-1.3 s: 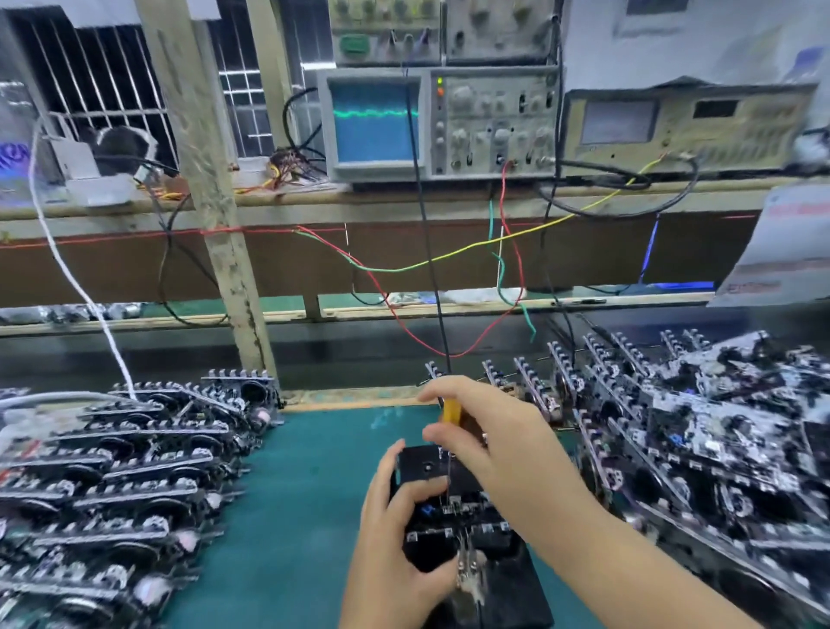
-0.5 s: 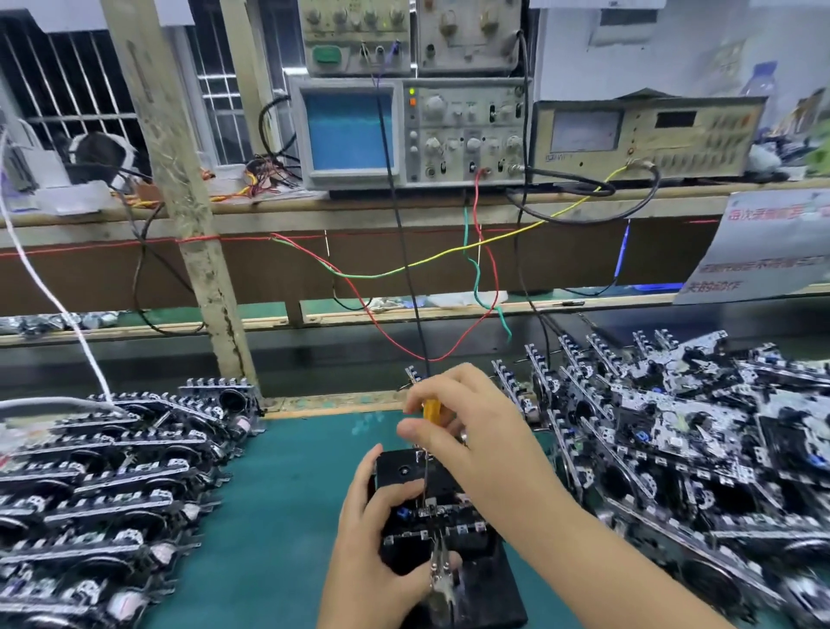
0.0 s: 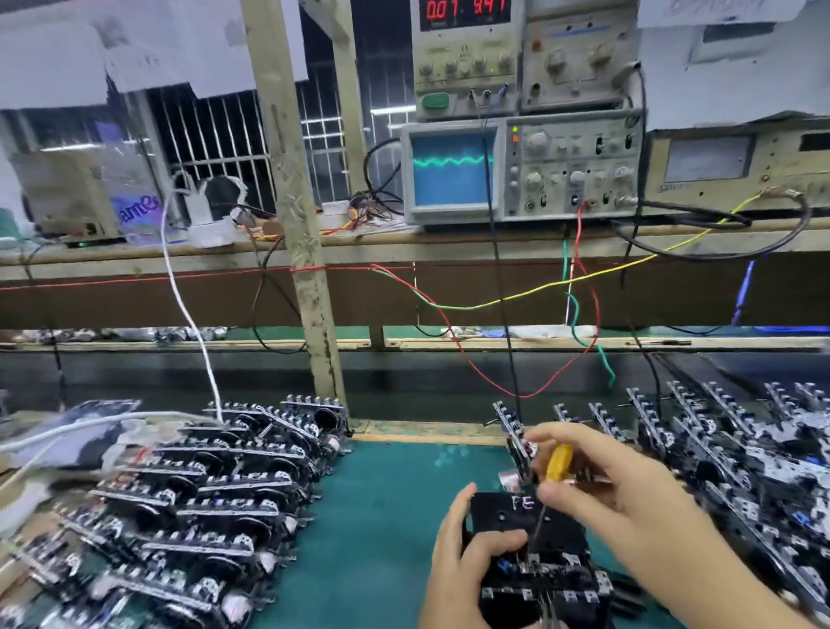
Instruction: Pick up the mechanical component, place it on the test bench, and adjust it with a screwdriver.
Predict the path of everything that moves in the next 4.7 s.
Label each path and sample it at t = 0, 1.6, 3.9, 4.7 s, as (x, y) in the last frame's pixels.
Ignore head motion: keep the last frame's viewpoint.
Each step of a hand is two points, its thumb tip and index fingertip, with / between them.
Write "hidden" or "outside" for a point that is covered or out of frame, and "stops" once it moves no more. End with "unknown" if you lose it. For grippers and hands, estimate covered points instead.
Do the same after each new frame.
yellow-handled screwdriver: (555, 472) (542, 475) (625, 567) (621, 571)
black cassette tape marked FE: (516, 519) (503, 518) (513, 518) (408, 481)
metal test probe with black cable: (547, 613) hidden outside outside
left hand: (551, 590)/(521, 530) (516, 551)/(478, 476) outside/(546, 544) (432, 495)/(407, 494)
right hand: (535, 488)/(522, 447) (529, 484)/(488, 457) (567, 595)/(585, 559) (593, 615)/(588, 553)

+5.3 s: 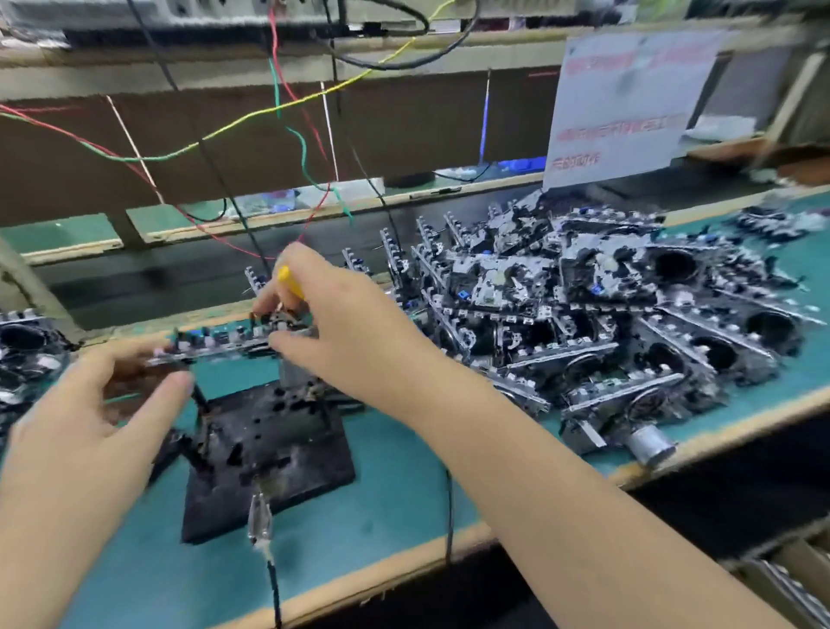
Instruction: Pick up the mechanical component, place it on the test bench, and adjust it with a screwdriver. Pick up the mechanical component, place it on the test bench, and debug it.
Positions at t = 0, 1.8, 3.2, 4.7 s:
yellow-handled screwdriver: (290, 283) (58, 513) outside (300, 330)
metal cassette deck mechanism: (227, 345) hidden outside (249, 392)
left hand: (177, 369)/(159, 337) outside outside (152, 488)/(127, 417)
right hand: (289, 329)/(300, 304) (24, 626)/(44, 566) outside (315, 416)/(308, 348)

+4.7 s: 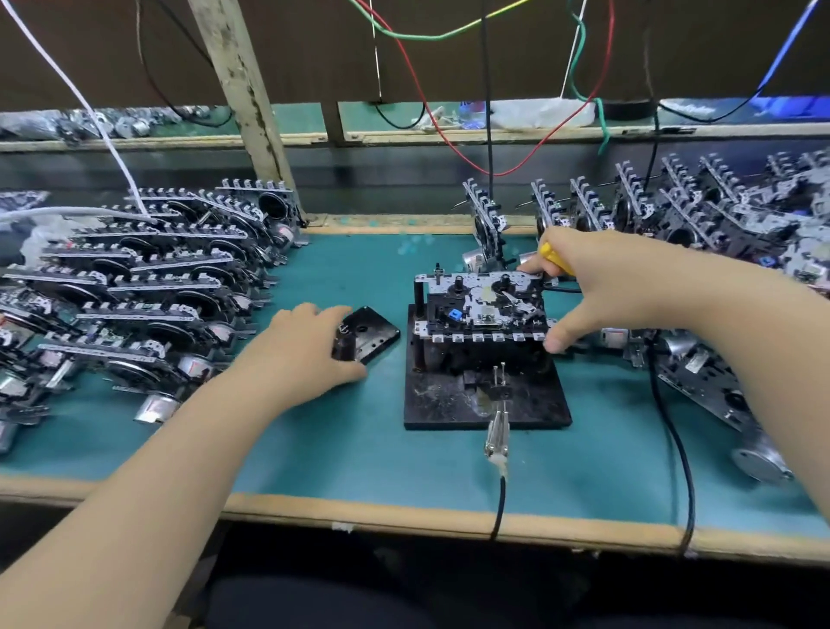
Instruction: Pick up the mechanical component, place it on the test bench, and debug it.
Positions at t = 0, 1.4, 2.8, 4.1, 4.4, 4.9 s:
yellow-handled screwdriver: (555, 258) (587, 277) (610, 322) (529, 216) (521, 215) (530, 213)
black cassette tape marked FE: (366, 336) (482, 280) (483, 278) (476, 279) stops
metal cassette deck mechanism: (482, 309) (488, 320) stops
metal test probe with black cable: (498, 434) (498, 434) (493, 376) (499, 367) stops
left hand: (367, 368)/(350, 299) (477, 381)/(485, 292) (510, 365)/(491, 296) (497, 366)/(487, 299) stops
right hand: (543, 353)/(559, 280) (551, 283)/(573, 297) (578, 340)/(582, 325) (505, 233)/(513, 214) (494, 234)/(511, 212) (500, 231)/(522, 213)

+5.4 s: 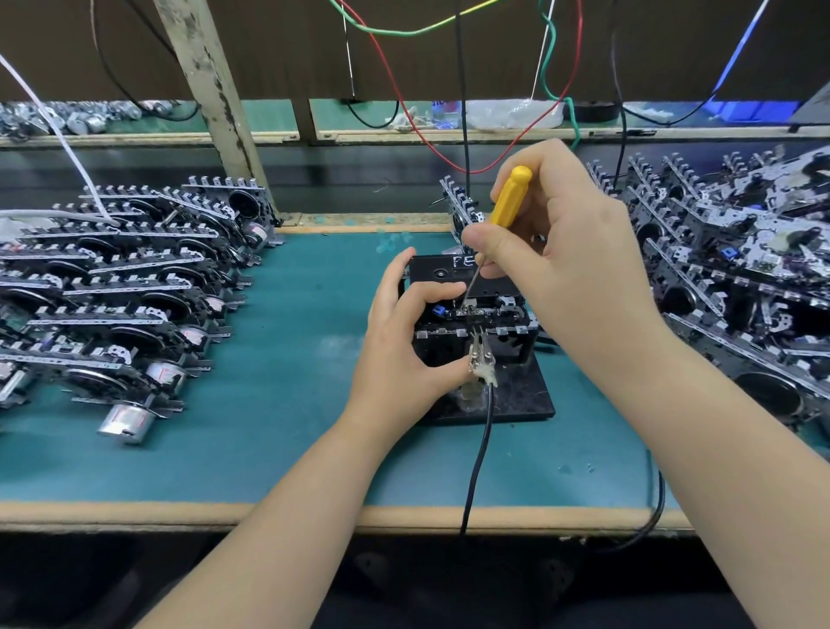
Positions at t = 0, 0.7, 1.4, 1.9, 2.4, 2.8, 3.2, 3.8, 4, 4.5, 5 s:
yellow-handled screwdriver: (506, 208) (491, 198) (486, 197) (563, 246) (559, 309) (565, 317) (568, 321) (568, 324) (578, 324) (597, 331) (586, 284)
black cassette tape marked FE: (458, 272) (462, 273) (444, 275) (463, 275) (477, 270) stops
metal test probe with black cable: (482, 361) (483, 361) (478, 348) (461, 362) (485, 362) (483, 361) (478, 360) (485, 357) stops
left hand: (480, 358)/(468, 296) (481, 358)/(469, 295) (486, 360)/(472, 294) (450, 364)/(455, 289) (486, 379)/(482, 293) (498, 380)/(490, 300) (487, 380)/(481, 303) (488, 375)/(486, 293) (480, 373)/(482, 291) (491, 373)/(480, 293) (494, 372)/(481, 292)
right hand: (471, 226)/(497, 205) (469, 202)/(469, 177) (447, 220)/(457, 172) (523, 262)/(527, 244) (505, 338)/(522, 282) (507, 334)/(534, 306) (509, 334)/(541, 316) (504, 338)/(547, 323) (512, 338)/(562, 323) (584, 310)/(566, 313) (580, 303)/(556, 295)

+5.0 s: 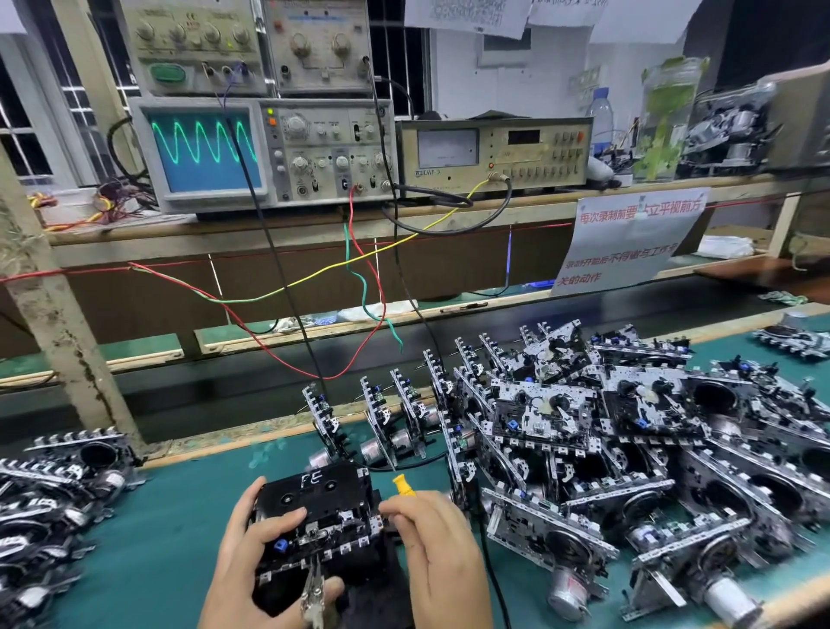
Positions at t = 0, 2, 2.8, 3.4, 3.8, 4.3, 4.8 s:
yellow-handled screwdriver: (402, 485) (458, 487) (398, 539) (386, 541) (373, 533) (371, 534) (365, 537)
black cassette tape marked FE: (311, 494) hidden (152, 586) hidden hidden hidden hidden
metal cassette deck mechanism: (320, 541) (174, 626) (197, 619) outside outside outside outside
metal test probe with black cable: (314, 598) outside stops
left hand: (342, 598)/(319, 513) (118, 579)/(231, 497) outside/(219, 522) outside/(209, 505) (155, 604)/(222, 507) (153, 609)/(221, 504) (145, 612)/(237, 562)
right hand: (399, 505)/(381, 501) (448, 512)/(431, 527) (379, 532)/(393, 548) (365, 526)/(388, 550) (385, 517)/(372, 512) (379, 525)/(370, 512) (375, 529)/(365, 520)

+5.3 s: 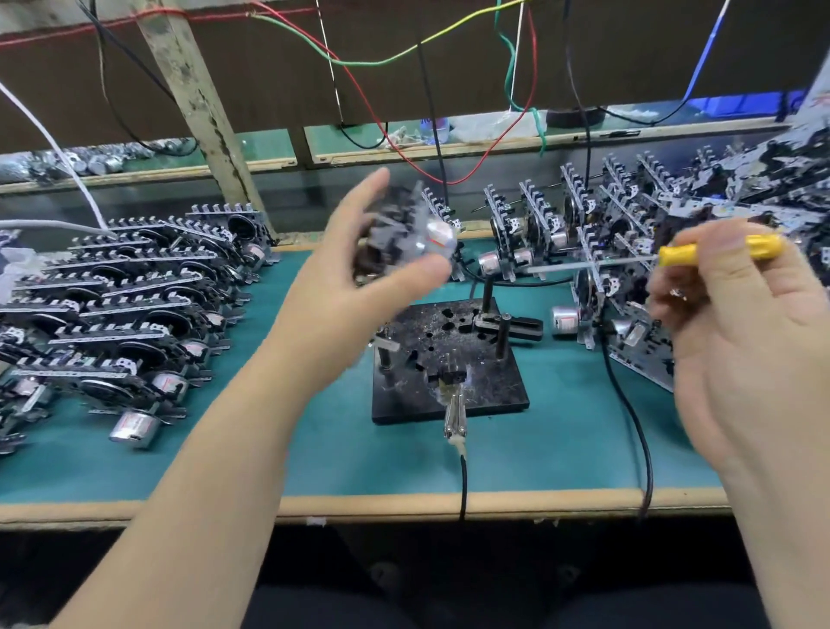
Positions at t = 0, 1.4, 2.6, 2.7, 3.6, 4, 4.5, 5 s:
yellow-handled screwdriver: (681, 255) (525, 289) (526, 308) stops
metal cassette deck mechanism: (402, 240) (450, 308) (444, 318) stops
metal test probe with black cable: (455, 419) (455, 419) (444, 342) (446, 351) stops
left hand: (439, 269)/(399, 170) (460, 320)/(455, 235) (467, 363)/(451, 299) (471, 359)/(444, 296) (465, 372)/(444, 304) (467, 368)/(445, 299) (474, 372)/(445, 298) (467, 368)/(448, 299)
right hand: (719, 223)/(697, 236) (494, 314)/(497, 291) (470, 330)/(472, 299) (474, 330)/(485, 297) (476, 322)/(492, 291) stops

